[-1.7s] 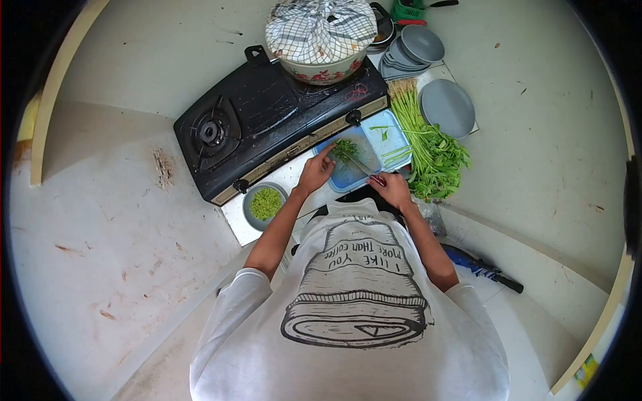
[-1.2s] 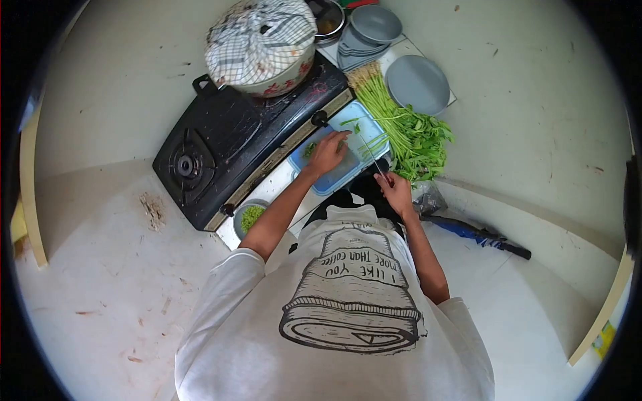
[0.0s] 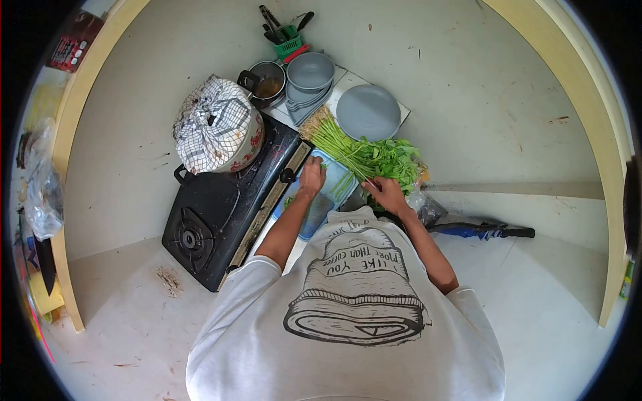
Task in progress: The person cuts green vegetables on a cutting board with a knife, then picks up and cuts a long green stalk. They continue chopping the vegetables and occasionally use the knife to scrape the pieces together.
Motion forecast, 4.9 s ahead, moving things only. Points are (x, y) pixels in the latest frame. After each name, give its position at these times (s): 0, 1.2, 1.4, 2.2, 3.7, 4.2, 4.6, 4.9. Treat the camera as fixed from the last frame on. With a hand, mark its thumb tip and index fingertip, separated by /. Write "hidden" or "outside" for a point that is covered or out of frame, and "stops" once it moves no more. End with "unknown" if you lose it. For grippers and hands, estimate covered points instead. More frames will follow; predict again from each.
kitchen knife with red handle: (367, 180) (300, 179) (284, 196) (274, 204) (307, 227) stops
small bunch of short green stalks: (323, 166) (299, 205) (289, 218) (285, 226) (291, 228) stops
left hand: (324, 169)/(321, 161) (300, 212)/(300, 206) (290, 225)/(289, 219) (280, 228)/(285, 225) (290, 232)/(289, 229) stops
right hand: (365, 184)/(373, 187) (299, 200)/(302, 199) (289, 217)/(290, 214) (280, 222)/(280, 218) (315, 234)/(325, 229) stops

